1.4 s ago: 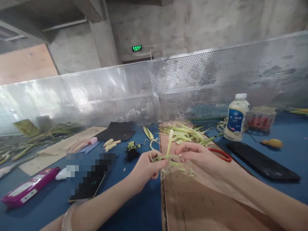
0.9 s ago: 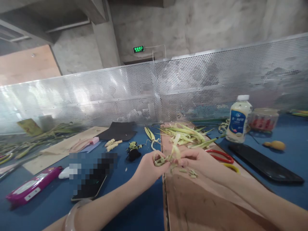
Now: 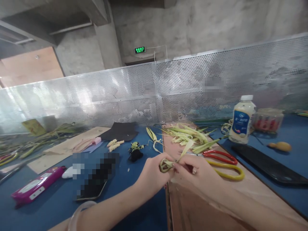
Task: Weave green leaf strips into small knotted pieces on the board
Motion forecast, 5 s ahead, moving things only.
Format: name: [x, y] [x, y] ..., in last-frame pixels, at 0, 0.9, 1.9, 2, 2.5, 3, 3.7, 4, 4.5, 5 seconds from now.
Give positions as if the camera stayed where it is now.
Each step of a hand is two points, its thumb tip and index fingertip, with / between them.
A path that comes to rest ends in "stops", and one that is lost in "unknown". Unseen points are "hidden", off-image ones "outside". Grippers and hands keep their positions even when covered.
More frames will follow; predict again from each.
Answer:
knotted green leaf strip piece: [170, 165] [170, 165] [171, 165] [172, 165] [174, 163] [175, 160] [172, 158] [171, 158] [170, 164] [172, 152]
left hand: [172, 169]/[174, 170] [172, 172]/[176, 171] [167, 155]/[178, 166] [169, 156]/[177, 166] [167, 154]/[170, 162] [161, 149]/[164, 155] [155, 146]/[157, 151] [154, 144]/[155, 150] [156, 144]/[158, 150] [165, 150]/[161, 140]
right hand: [176, 164]/[186, 176] [177, 165]/[184, 177] [178, 161]/[188, 173] [178, 160]/[187, 173] [180, 157]/[188, 169] [185, 153]/[178, 148] [184, 165]/[178, 154] [184, 165]/[176, 151] [179, 170]/[167, 156] [181, 157]/[173, 142]

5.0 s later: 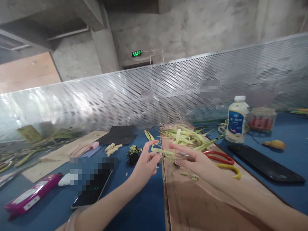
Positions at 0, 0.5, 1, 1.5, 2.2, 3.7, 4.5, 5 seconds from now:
knotted green leaf strip piece: [169, 155] [170, 156] [169, 158] [171, 158] [171, 158] [174, 165] [178, 161] [180, 156]
left hand: [161, 153]/[158, 143] [162, 157]/[163, 152] [165, 154]/[166, 165] [169, 159]/[172, 163] [167, 167]/[172, 164] [167, 156]/[172, 166] [162, 152]/[162, 159] [159, 149]/[158, 156]
right hand: [178, 159]/[170, 144] [179, 159]/[172, 141] [179, 162]/[168, 144] [177, 162]/[170, 145] [177, 162]/[170, 146] [175, 167]/[170, 162] [178, 163]/[175, 163] [179, 158]/[179, 156]

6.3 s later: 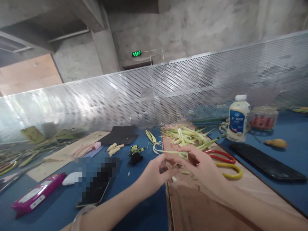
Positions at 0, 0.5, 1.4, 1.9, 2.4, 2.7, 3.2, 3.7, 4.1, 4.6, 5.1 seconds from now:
knotted green leaf strip piece: [180, 155] [175, 158] [175, 170] [177, 172] [172, 164] [173, 165] [174, 160] [173, 163] [175, 165] [172, 163] [172, 162]
left hand: [179, 169]/[176, 166] [172, 159]/[174, 151] [175, 168]/[174, 172] [177, 171]/[178, 174] [171, 157]/[170, 163] [170, 156]/[169, 162] [172, 157]/[173, 161] [172, 157]/[173, 161] [174, 159]/[171, 160] [168, 155]/[168, 161] [167, 154]/[167, 160]
right hand: [178, 159]/[178, 154] [178, 164]/[171, 153] [181, 166]/[175, 167] [182, 160]/[177, 163] [178, 167]/[184, 177] [179, 163]/[187, 176] [175, 165]/[167, 152] [175, 164]/[167, 158] [171, 168]/[174, 173] [174, 165]/[173, 168] [175, 163]/[173, 160]

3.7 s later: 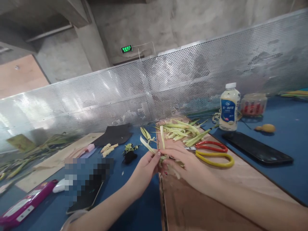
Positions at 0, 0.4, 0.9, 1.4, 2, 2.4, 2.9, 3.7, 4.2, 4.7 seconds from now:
left hand: [163, 153]/[165, 156] [164, 154]/[162, 156] [159, 151]/[159, 157] [157, 150]/[158, 156] [164, 155]/[160, 161] [161, 154]/[159, 161] [160, 153]/[160, 160] [161, 155]/[160, 163] [160, 153]/[159, 161] [160, 152]/[157, 159]
right hand: [167, 159]/[158, 154] [163, 164]/[165, 169] [165, 160]/[165, 163] [166, 159]/[164, 156] [170, 152]/[165, 151] [166, 165]/[163, 160] [168, 157]/[165, 159] [173, 151]/[166, 149] [176, 150]/[168, 150] [176, 149]/[171, 150]

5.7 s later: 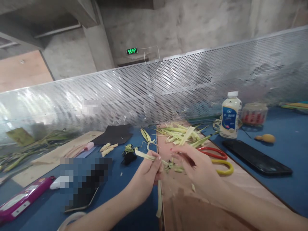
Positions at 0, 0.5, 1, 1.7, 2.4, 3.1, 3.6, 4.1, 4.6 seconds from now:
knotted green leaf strip piece: [170, 165] [171, 164] [166, 165] [168, 171] [168, 169] [164, 172] [164, 173] [168, 169] [168, 171]
left hand: [162, 156]/[159, 165] [168, 161]/[168, 169] [163, 156]/[167, 161] [163, 158]/[161, 167] [161, 160]/[162, 166] [160, 159]/[165, 170] [160, 162]/[163, 173] [168, 166]/[171, 172] [170, 167]/[171, 171]
right hand: [177, 155]/[171, 154] [173, 152]/[170, 150] [173, 167]/[164, 157] [173, 173]/[169, 173] [173, 174]/[167, 169] [168, 173]/[166, 172] [170, 173]/[165, 176] [175, 166]/[166, 165] [174, 162]/[167, 162]

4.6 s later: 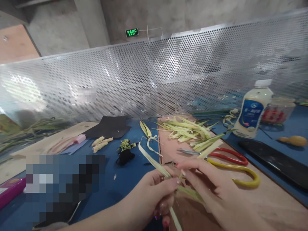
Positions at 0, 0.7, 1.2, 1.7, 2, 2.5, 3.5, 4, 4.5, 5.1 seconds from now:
knotted green leaf strip piece: [179, 185] [170, 175] [167, 175] [171, 178] [175, 186] [179, 184] [183, 176] [182, 175] [182, 178] [182, 175]
small black clump: [125, 157] [125, 157] [125, 157] [125, 157] [125, 157] [125, 157] [127, 155] [118, 133] [120, 132] hidden
left hand: [181, 179]/[183, 185] [166, 163]/[167, 177] [164, 161]/[164, 173] [166, 163]/[170, 172] [174, 172]/[176, 176] [176, 175]/[177, 177] [125, 159]/[132, 153] [115, 144]/[120, 140] [115, 145]/[118, 140] [128, 136]/[130, 134]
right hand: [187, 172]/[177, 170] [183, 180]/[173, 165] [180, 183]/[172, 173] [181, 173]/[172, 166] [180, 175]/[181, 186] [184, 173]/[185, 183] [191, 166]/[189, 173] [189, 165]/[187, 168] [189, 169]/[186, 172] [189, 165]/[185, 166]

